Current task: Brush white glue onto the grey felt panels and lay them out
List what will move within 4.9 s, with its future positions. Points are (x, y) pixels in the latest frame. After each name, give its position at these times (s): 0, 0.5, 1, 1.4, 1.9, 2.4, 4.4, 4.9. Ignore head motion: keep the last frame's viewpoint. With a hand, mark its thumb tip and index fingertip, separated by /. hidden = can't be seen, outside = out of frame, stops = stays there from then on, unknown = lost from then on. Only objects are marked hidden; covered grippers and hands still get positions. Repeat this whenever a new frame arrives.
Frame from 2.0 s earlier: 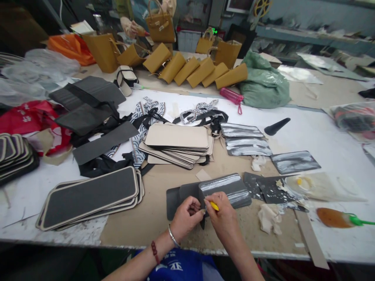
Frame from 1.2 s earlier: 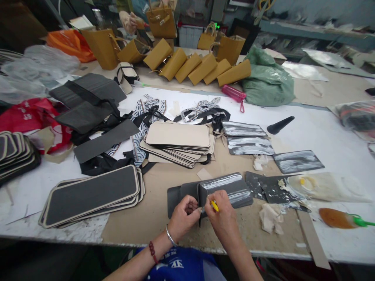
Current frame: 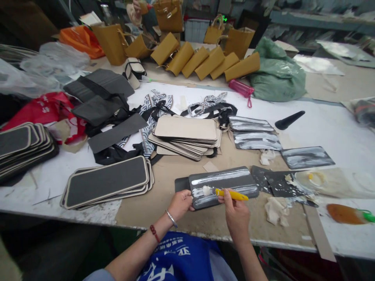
yellow-handled glue brush: (226, 194) (260, 182) (300, 205) (271, 214) (302, 222) (314, 241) (340, 183) (359, 191)
grey felt panel: (224, 187) (219, 188) (222, 189) (224, 188) (226, 187) (225, 189) (215, 111) (215, 111)
right hand: (223, 190)/(223, 190) (260, 179)/(255, 181) (292, 199)/(284, 201) (264, 209)/(258, 211) (295, 209)/(283, 209) (298, 224)/(287, 224) (339, 181)/(331, 181) (358, 188)/(345, 191)

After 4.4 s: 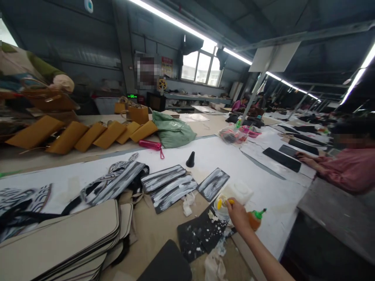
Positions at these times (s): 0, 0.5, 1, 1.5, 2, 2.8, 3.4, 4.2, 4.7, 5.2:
yellow-handled glue brush: (230, 201) (236, 204) outside outside outside outside outside outside outside outside
grey felt panel: (164, 267) (164, 267) (164, 267) (164, 267) (164, 267) (164, 267) (164, 267) outside outside outside
right hand: (228, 201)/(227, 202) (235, 204)/(233, 208) outside/(197, 275) outside unknown

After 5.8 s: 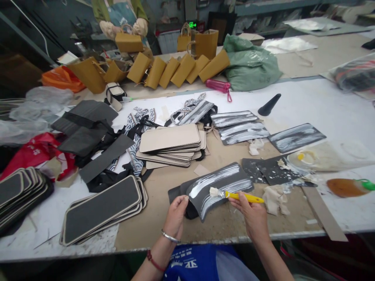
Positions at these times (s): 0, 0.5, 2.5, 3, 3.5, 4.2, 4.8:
yellow-handled glue brush: (236, 196) (232, 198) (358, 171) (314, 159) (293, 165) (260, 173) (200, 224)
grey felt panel: (219, 187) (218, 188) hidden (234, 107) stops
left hand: (190, 197)/(190, 198) (190, 202)/(191, 210) unknown
right hand: (238, 192)/(236, 193) (229, 195)/(227, 195) (360, 171)/(353, 171) (313, 160)/(308, 159) unknown

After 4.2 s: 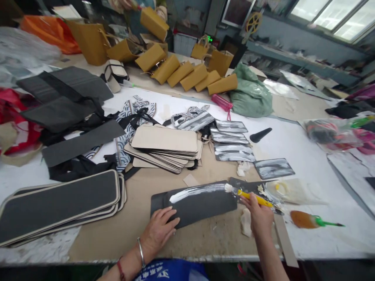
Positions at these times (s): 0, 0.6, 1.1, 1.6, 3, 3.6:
yellow-handled glue brush: (247, 196) (187, 241) (193, 215) hidden (233, 228) (233, 228)
left hand: (172, 226)/(179, 221) (170, 227)/(174, 218) (167, 226)/(172, 221) (167, 226)/(173, 222) (164, 204)/(171, 197) (174, 209)/(171, 203)
right hand: (250, 193)/(247, 195) (185, 248)/(183, 236) (196, 216)/(196, 212) unknown

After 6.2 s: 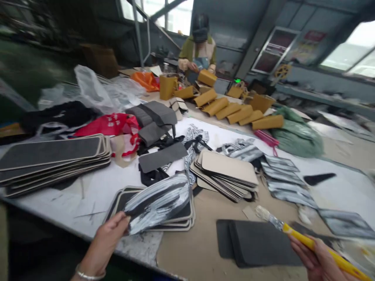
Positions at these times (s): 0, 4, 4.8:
yellow-handled glue brush: (302, 238) (341, 268) (349, 272)
grey felt panel: (158, 203) (242, 200) (242, 200)
left hand: (134, 216)/(132, 218) (252, 265)/(255, 258) (247, 261)/(253, 259)
right hand: (313, 242)/(305, 240) (355, 272)/(342, 268) (359, 272)/(346, 271)

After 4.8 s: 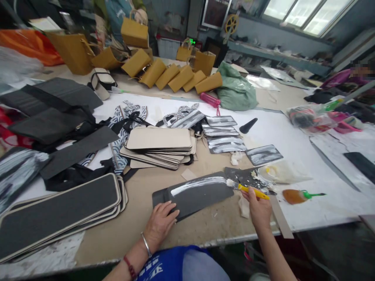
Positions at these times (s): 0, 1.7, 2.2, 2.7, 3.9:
yellow-handled glue brush: (247, 190) (234, 179) (260, 198) (188, 196) (231, 204)
left hand: (173, 217)/(179, 213) (175, 217)/(177, 212) (176, 218)/(178, 212) (175, 218)/(177, 211) (164, 196)/(172, 187)
right hand: (250, 188)/(247, 190) (238, 176)/(235, 179) (260, 196)/(256, 197) (190, 193)/(188, 194) (231, 204)/(228, 200)

